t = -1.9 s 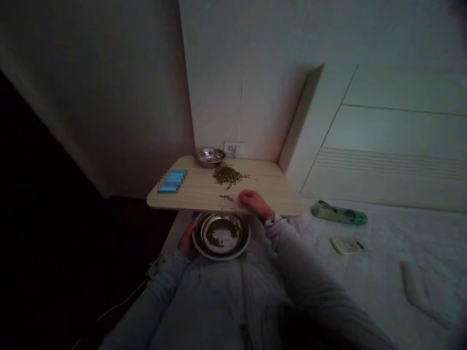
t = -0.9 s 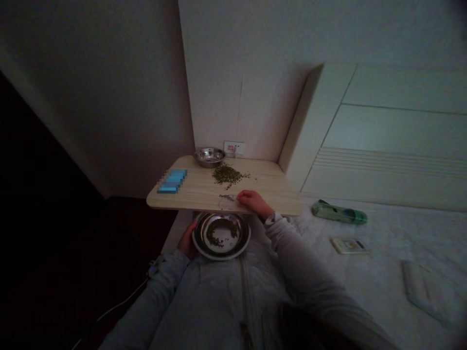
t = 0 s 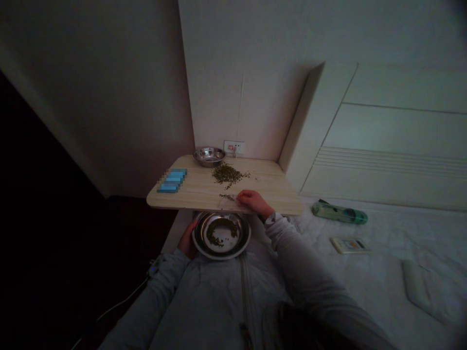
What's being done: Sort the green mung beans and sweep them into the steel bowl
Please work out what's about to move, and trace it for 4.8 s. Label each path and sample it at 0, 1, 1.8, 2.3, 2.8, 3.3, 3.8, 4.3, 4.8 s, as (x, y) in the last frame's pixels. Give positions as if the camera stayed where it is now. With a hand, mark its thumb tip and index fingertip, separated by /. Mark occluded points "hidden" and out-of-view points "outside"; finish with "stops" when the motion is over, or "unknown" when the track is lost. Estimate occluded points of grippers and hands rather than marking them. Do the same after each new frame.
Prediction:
small clear plastic scraper: (228, 202) (228, 202) (236, 194) (234, 194) (233, 194) (233, 196) (234, 195) (232, 197) (235, 193)
right hand: (239, 199)/(237, 201) (239, 200)/(237, 202) (246, 192)/(244, 194) (244, 193)/(242, 195) (243, 193)/(242, 195) (243, 194)/(242, 196) (243, 194)/(242, 196) (242, 196)/(241, 197) (246, 194)/(245, 196)

